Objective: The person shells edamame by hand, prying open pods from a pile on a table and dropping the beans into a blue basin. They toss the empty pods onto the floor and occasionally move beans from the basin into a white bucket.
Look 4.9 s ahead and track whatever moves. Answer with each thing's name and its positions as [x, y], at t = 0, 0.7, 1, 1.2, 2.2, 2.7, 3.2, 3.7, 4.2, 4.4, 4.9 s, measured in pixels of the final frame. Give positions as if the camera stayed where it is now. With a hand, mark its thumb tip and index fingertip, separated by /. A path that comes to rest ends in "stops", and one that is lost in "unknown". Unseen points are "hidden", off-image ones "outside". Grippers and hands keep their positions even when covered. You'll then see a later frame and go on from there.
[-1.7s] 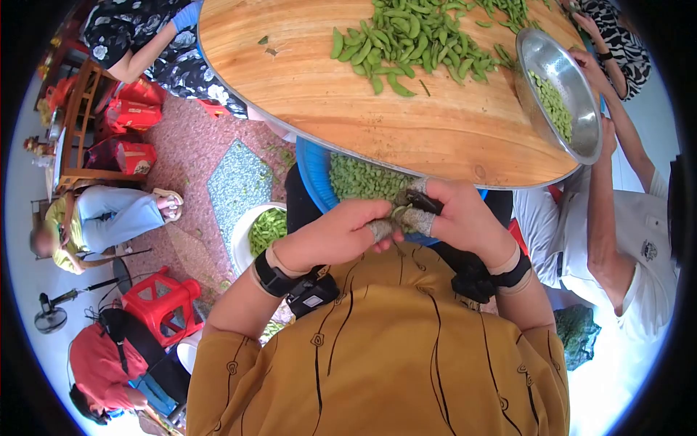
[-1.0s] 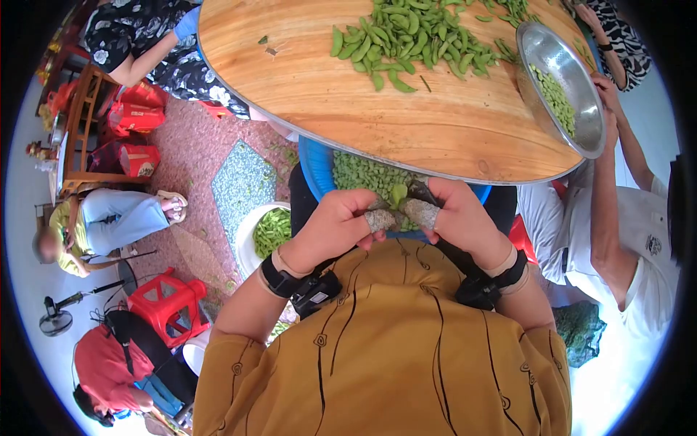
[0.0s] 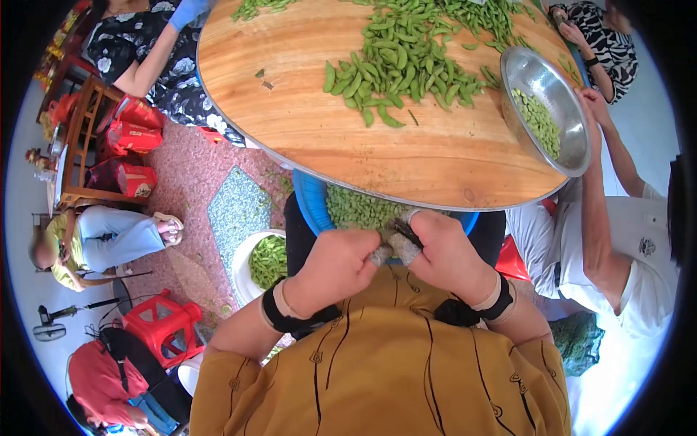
small black knife: [406, 231] [416, 184] [404, 128] [418, 170] [416, 205] [412, 220] [409, 229] [416, 239] [406, 240] [404, 240] [418, 236]
green edamame pod: [389, 117] [389, 117] [388, 113] [383, 160] [392, 197] [390, 223] [381, 228] [380, 232] [375, 236] [370, 239] [366, 213]
left hand: [378, 253]/[381, 250] [281, 275]/[270, 273] [337, 243]/[337, 228] [376, 191]/[386, 184] [369, 219]/[386, 202] [385, 238]/[388, 232] [381, 241]/[381, 241] [361, 215]/[380, 220] [374, 237]/[386, 240] [362, 235]/[381, 235] [363, 220]/[374, 223]
right hand: [403, 247]/[404, 227] [406, 198]/[407, 182] [404, 133]/[406, 119] [401, 184]/[401, 167] [422, 231]/[398, 204] [410, 233]/[396, 227] [412, 245]/[391, 228] [409, 251]/[393, 225] [405, 254]/[385, 232] [400, 255]/[381, 240] [414, 246]/[402, 219]

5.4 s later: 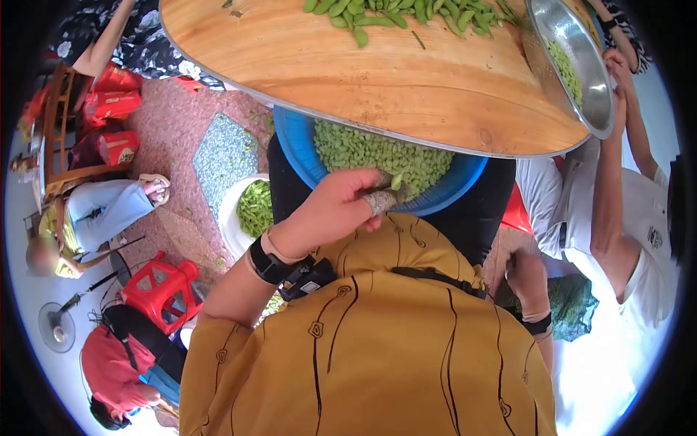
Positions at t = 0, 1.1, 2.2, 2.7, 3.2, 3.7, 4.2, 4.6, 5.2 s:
small black knife: hidden [413, 183] [404, 184] [411, 180] [403, 189] [422, 34] [412, 24] [444, 59] [425, 136]
green edamame pod: [396, 182] [383, 173] [372, 170] [369, 182] [324, 181] hidden hidden hidden hidden
green edamame pod: hidden hidden hidden hidden hidden hidden hidden [406, 59] [376, 118]
left hand: [388, 197]/[391, 203] [364, 198]/[378, 202] [375, 190]/[378, 193] [358, 195]/[358, 190] [314, 199]/[317, 207] [298, 194]/[300, 186] [274, 182]/[281, 185] [282, 178]/[273, 148] [361, 139]/[376, 145]
right hand: [518, 266]/[516, 255] [417, 204]/[403, 186] [398, 202]/[375, 180] [409, 188]/[410, 172] [399, 190]/[403, 179] [423, 43]/[434, 35] [411, 34]/[417, 22] [422, 59]/[428, 56] [426, 160]/[400, 123]

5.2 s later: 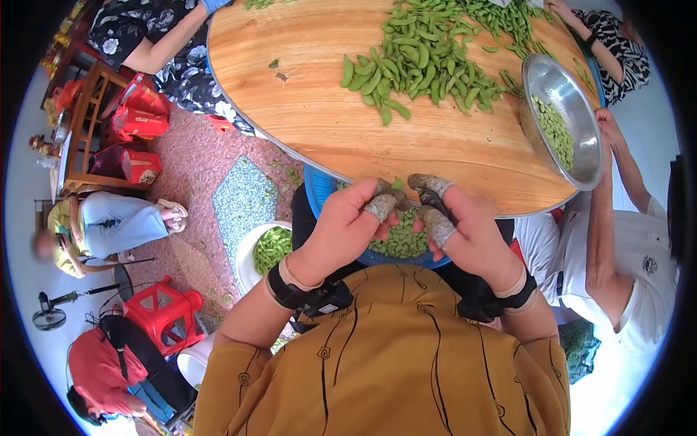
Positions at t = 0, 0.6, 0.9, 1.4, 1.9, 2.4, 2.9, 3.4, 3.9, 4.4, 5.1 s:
small black knife: [433, 202] [421, 222] [426, 219] [403, 232] [412, 112] [455, 186] [437, 209] [427, 215] [428, 226] [425, 237] [408, 244]
green edamame pod: [397, 186] [395, 211] [402, 219] [388, 232] hidden hidden hidden hidden hidden hidden hidden
green edamame pod: [399, 108] [399, 108] [399, 108] [399, 108] [394, 107] [423, 203] [410, 197] [404, 219] [404, 229] [385, 228] [389, 242]
left hand: [385, 203]/[396, 207] [379, 208]/[399, 223] [380, 218]/[396, 223] [381, 224]/[392, 231] [295, 251]/[286, 243] [399, 216]/[415, 203] [386, 222]/[408, 209] [402, 235]/[402, 230] [394, 231]/[404, 239] [375, 245]/[385, 246] [383, 242]/[384, 246]
right hand: [433, 220]/[415, 191] [411, 226]/[398, 198] [416, 238]/[411, 219] [401, 241]/[412, 229] [410, 117]/[416, 109] [440, 208]/[435, 194] [443, 233]/[419, 201] [424, 229]/[406, 219] [428, 243]/[413, 233] [418, 244]/[420, 231] [404, 254]/[399, 233]

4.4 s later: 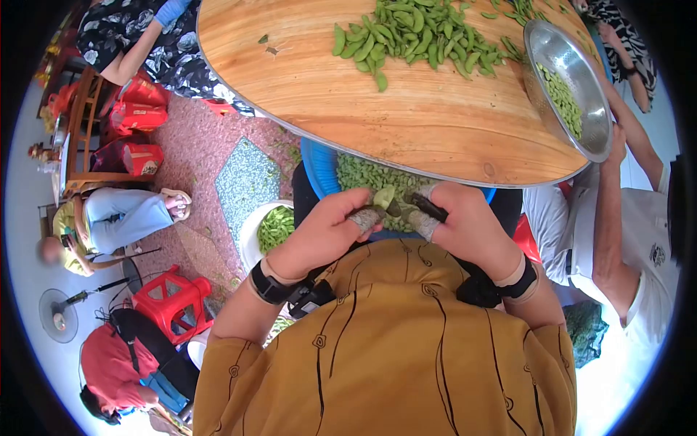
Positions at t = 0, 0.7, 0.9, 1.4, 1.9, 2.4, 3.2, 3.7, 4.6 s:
small black knife: [428, 207] [410, 215] [412, 210] [386, 72] [426, 191] [422, 180] [420, 188] [419, 193] [452, 44]
green edamame pod: [384, 198] [389, 214] [369, 208] hidden hidden hidden hidden hidden hidden
green edamame pod: [380, 81] [380, 81] [380, 81] [378, 72] [386, 116] [394, 173] [395, 191] [394, 205] hidden
bunch of green edamame pods: hidden hidden hidden hidden hidden hidden hidden [450, 46] [420, 39]
left hand: [374, 217]/[386, 218] [383, 214]/[385, 219] [359, 209]/[368, 218] [303, 234]/[294, 226] [382, 186]/[400, 186] [376, 197]/[391, 194] [372, 188]/[389, 190] [379, 200]/[389, 210] [290, 236]/[291, 242]
right hand: [420, 215]/[422, 201] [406, 226]/[400, 203] [416, 219]/[414, 206] [384, 82]/[390, 68] [413, 196]/[411, 155] [432, 207]/[402, 177] [417, 211]/[406, 187] [402, 215]/[401, 197] [439, 45]/[442, 39]

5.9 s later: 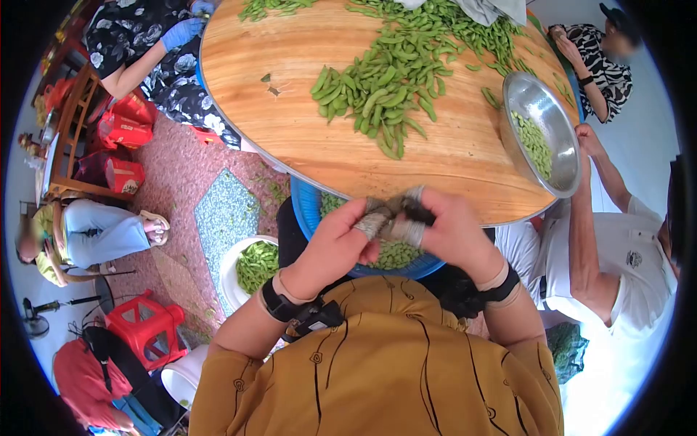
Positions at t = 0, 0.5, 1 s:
small black knife: [418, 213] [447, 147] [447, 202]
green edamame pod: hidden [424, 135] [412, 231]
left hand: [376, 222]/[387, 215] [279, 262]/[278, 248] [392, 244]/[404, 234]
right hand: [402, 217]/[404, 201] [436, 157]/[442, 150] [430, 219]/[422, 202]

